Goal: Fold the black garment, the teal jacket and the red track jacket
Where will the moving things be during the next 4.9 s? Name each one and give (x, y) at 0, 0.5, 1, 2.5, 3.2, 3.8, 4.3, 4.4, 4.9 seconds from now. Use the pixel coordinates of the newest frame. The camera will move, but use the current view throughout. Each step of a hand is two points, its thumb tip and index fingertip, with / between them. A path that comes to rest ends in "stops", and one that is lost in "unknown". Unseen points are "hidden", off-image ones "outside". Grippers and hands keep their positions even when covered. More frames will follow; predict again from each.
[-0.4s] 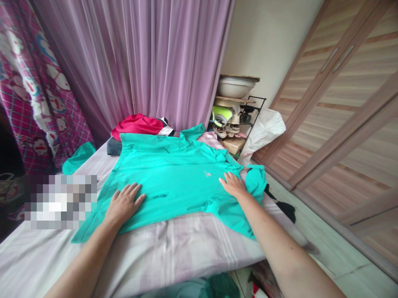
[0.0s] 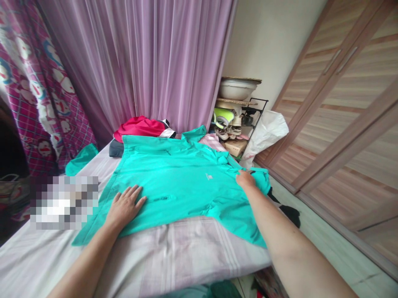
left hand: (143, 198)/(142, 187) (144, 198)/(142, 187) (144, 197)/(142, 187) (154, 206)/(149, 193) (135, 206)/(130, 195) (135, 191)/(130, 183) (135, 181)/(125, 179) (135, 178)/(128, 176) (136, 175)/(127, 171)
right hand: (238, 174)/(239, 172) (237, 174)/(239, 171) (213, 184)/(215, 176) (183, 219)/(179, 198) (183, 215)/(179, 200) (183, 214)/(179, 200) (183, 210)/(179, 196) (186, 201)/(182, 189) (208, 176)/(209, 170)

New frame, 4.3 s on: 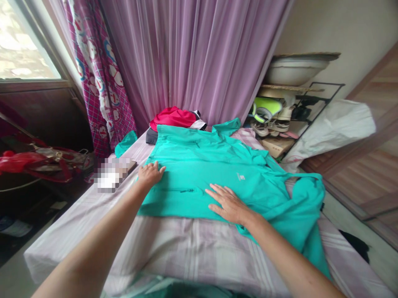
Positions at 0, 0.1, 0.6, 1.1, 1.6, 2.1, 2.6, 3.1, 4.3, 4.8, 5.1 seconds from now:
teal jacket: (208, 174) (208, 173) (210, 175) (210, 174) (209, 175) (210, 172) (208, 170) (199, 162) (210, 171) stops
left hand: (165, 167)/(157, 164) (165, 165)/(159, 162) (166, 162)/(158, 157) (157, 153)/(154, 153) (159, 145)/(156, 146) (159, 145)/(159, 143) (169, 155)/(167, 151) (170, 156)/(168, 150) (173, 164)/(171, 157) (177, 180)/(174, 171) (172, 189)/(171, 178)
right hand: (209, 205)/(205, 190) (213, 196)/(209, 184) (238, 174)/(241, 168) (249, 169)/(250, 164) (255, 160)/(260, 159) (252, 161)/(256, 160) (217, 147)/(216, 144) (178, 128)/(180, 128) (240, 166)/(243, 162) (208, 192)/(207, 178) (210, 194)/(209, 182)

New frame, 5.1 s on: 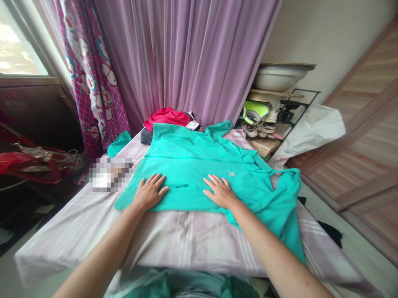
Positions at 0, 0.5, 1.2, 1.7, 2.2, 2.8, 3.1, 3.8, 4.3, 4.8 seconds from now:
left hand: (168, 187)/(167, 177) (167, 188)/(166, 178) (155, 187)/(156, 186) (156, 188)/(155, 189) (156, 188)/(154, 190) (154, 192)/(152, 195) (144, 187)/(145, 189) (154, 188)/(154, 179) (163, 176)/(159, 168) (160, 174)/(155, 167)
right hand: (204, 191)/(203, 180) (206, 190)/(204, 181) (215, 189)/(211, 188) (218, 187)/(214, 186) stops

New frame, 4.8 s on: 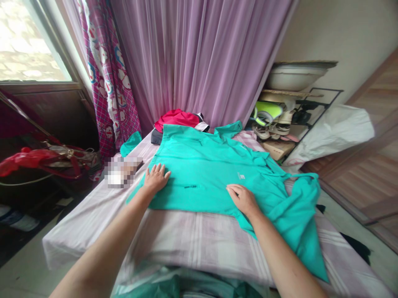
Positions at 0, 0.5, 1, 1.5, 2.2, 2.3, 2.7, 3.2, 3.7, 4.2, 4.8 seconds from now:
left hand: (169, 173)/(165, 166) (151, 174)/(147, 170) (147, 171)/(147, 170) (167, 177)/(165, 169) stops
right hand: (228, 188)/(224, 188) (241, 186)/(236, 185) (255, 185)/(251, 183) (242, 188)/(239, 183) (244, 187)/(243, 178) (241, 186)/(239, 175) (239, 186)/(233, 178) (240, 187)/(237, 176) (241, 188)/(238, 178) (245, 188)/(241, 179) (242, 183)/(237, 179)

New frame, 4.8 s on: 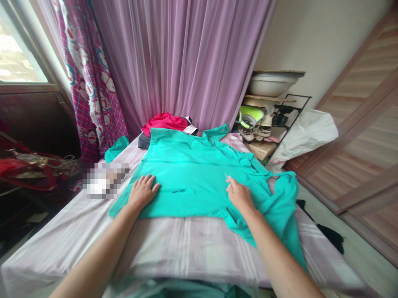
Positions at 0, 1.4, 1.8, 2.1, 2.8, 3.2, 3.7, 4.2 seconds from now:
left hand: (158, 185)/(155, 177) (188, 187)/(189, 176) stops
right hand: (230, 185)/(225, 181) (212, 169)/(207, 167) (212, 170)/(208, 169) (213, 174)/(208, 178) stops

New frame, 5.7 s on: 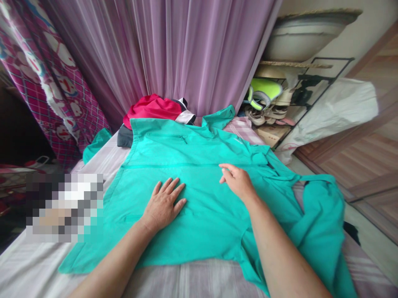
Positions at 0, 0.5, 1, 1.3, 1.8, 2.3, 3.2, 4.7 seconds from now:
right hand: (221, 172)/(216, 168) (223, 175)/(220, 171) (223, 175)/(219, 172) (223, 175)/(219, 173) (222, 176)/(219, 178) (221, 176)/(217, 177) (221, 181)/(220, 187) (230, 180)/(227, 186)

